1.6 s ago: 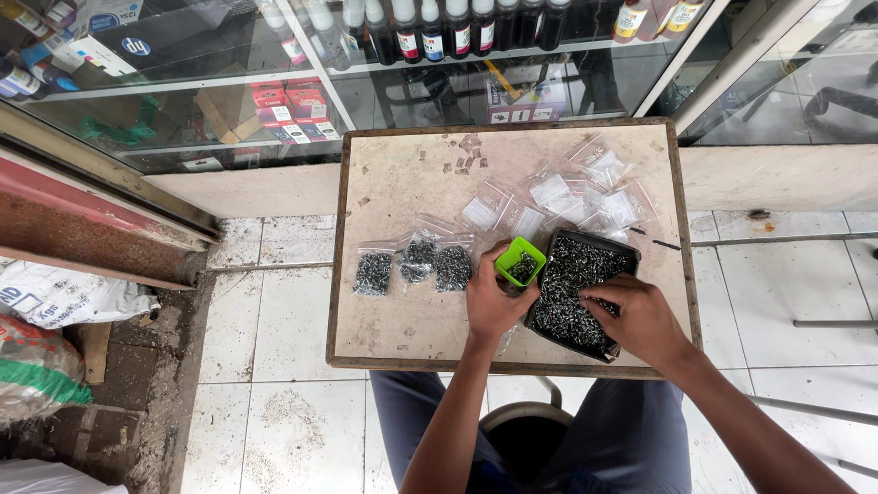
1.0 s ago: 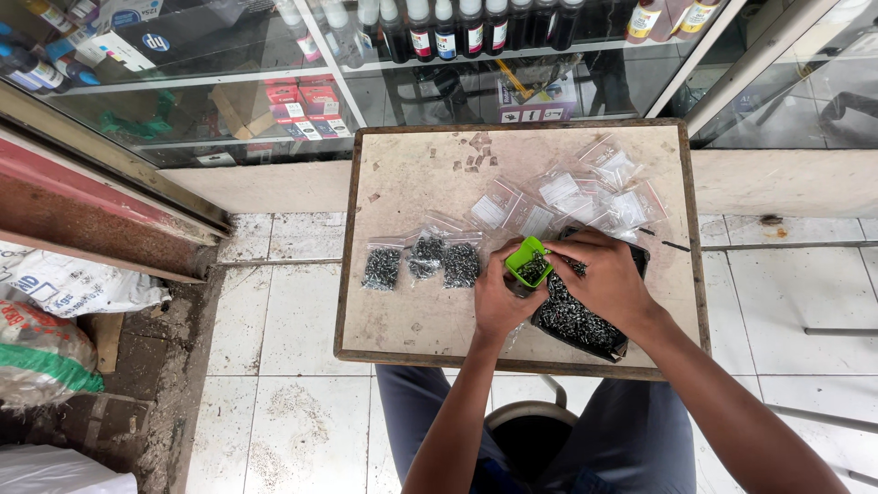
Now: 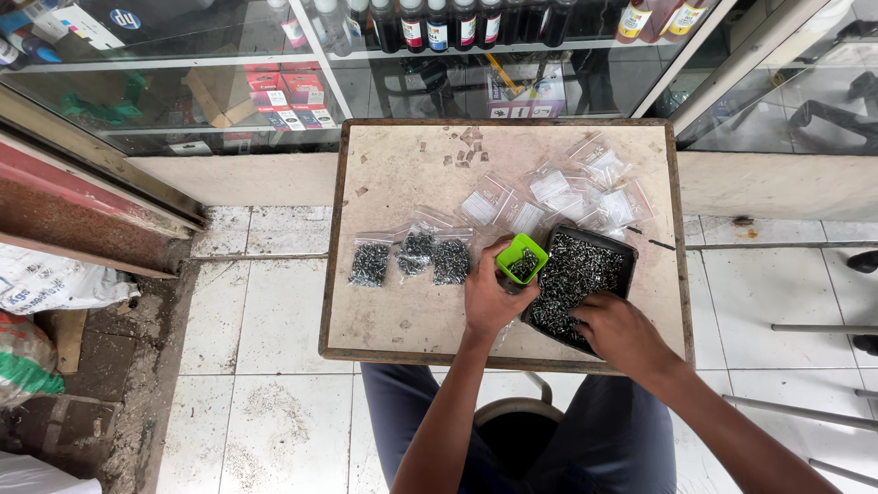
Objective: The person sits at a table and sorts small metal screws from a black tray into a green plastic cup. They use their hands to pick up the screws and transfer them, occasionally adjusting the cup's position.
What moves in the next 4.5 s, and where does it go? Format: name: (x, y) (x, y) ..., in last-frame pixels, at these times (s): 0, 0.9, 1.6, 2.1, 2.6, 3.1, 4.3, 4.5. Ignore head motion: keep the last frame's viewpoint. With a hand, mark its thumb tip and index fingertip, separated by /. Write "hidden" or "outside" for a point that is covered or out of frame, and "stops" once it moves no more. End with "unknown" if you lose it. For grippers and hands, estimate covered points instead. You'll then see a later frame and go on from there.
right hand: (579, 328)/(574, 319) (543, 255)/(533, 251) (537, 247)/(528, 233) (525, 244)/(527, 240) (532, 239)/(543, 237) (581, 327)/(580, 304) (577, 305)/(566, 298) (576, 318)/(568, 317)

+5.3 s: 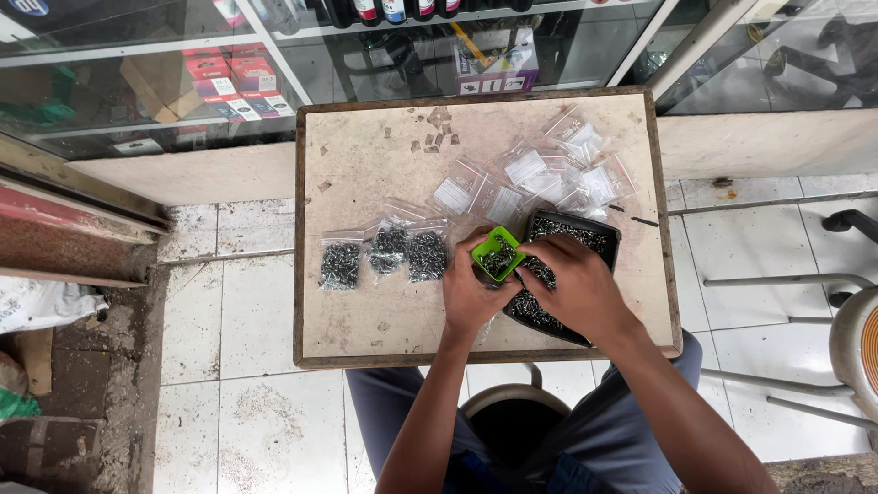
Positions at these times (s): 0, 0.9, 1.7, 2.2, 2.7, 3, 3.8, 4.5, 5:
right hand: (522, 265)/(518, 250) (543, 260)/(543, 259) (524, 252)/(519, 231) (534, 262)/(526, 257) (543, 266)/(541, 260) (576, 258)/(572, 260) (554, 323)/(547, 317) (542, 297)/(543, 292) (531, 283)/(519, 273)

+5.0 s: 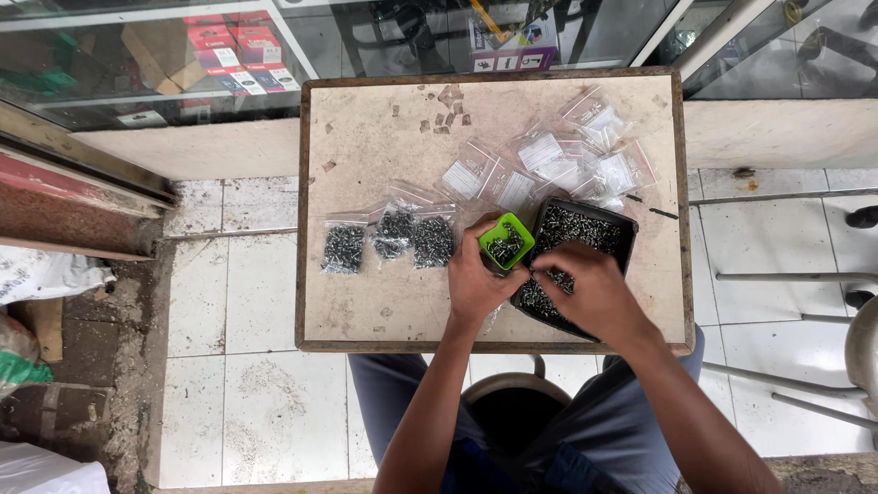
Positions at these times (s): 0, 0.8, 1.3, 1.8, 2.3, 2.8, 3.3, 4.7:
right hand: (540, 276)/(529, 265) (530, 298)/(524, 296) (533, 303)/(526, 294) (536, 295)/(539, 296) (559, 254)/(544, 246) (557, 274)/(554, 269) (549, 248)/(542, 244) (548, 247)/(540, 232)

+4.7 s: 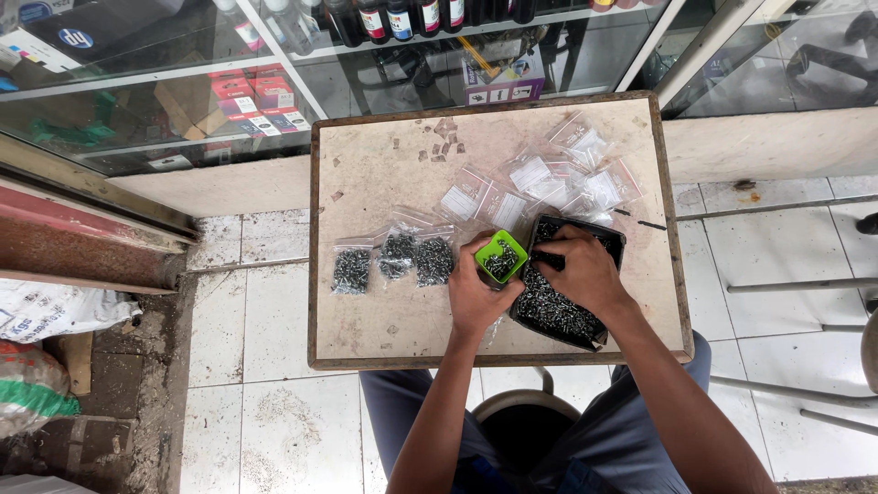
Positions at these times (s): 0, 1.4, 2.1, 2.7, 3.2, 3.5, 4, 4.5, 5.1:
right hand: (542, 260)/(534, 246) (546, 240)/(543, 238) (590, 272)/(578, 263) (590, 269)/(586, 261) (573, 266)/(572, 260) (573, 260)/(570, 257) (576, 251)/(574, 249) (566, 241)/(559, 233) (586, 275)/(580, 270)

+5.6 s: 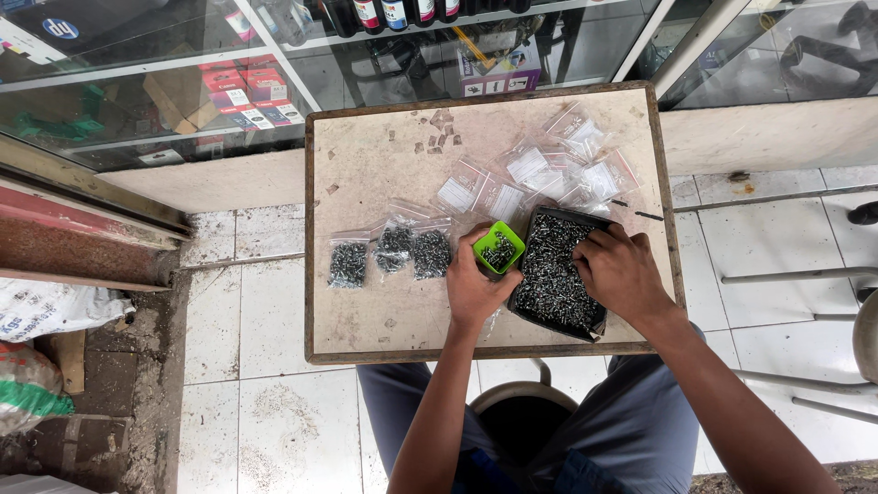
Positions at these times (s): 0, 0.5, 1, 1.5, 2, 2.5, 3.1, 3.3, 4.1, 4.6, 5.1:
right hand: (583, 262)/(580, 260) (582, 264)/(580, 262) (582, 264)/(577, 259) (572, 260)/(573, 256) (526, 249)/(517, 245) (600, 279)/(597, 276) (559, 234)/(553, 228) (538, 240)/(525, 221) (575, 245)/(558, 234) (579, 255)/(553, 233) (568, 249)/(554, 240)

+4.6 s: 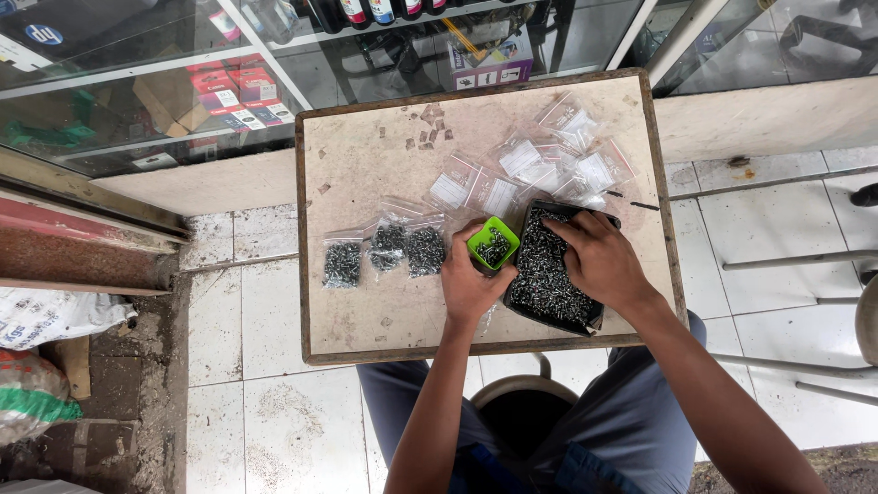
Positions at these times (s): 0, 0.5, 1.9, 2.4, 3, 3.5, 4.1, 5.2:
right hand: (574, 247)/(546, 225) (562, 240)/(547, 233) (551, 267)/(545, 260) (544, 257)/(535, 252) (569, 282)/(558, 276) (561, 293)/(555, 291) (525, 242)/(513, 229) (528, 283)/(524, 277)

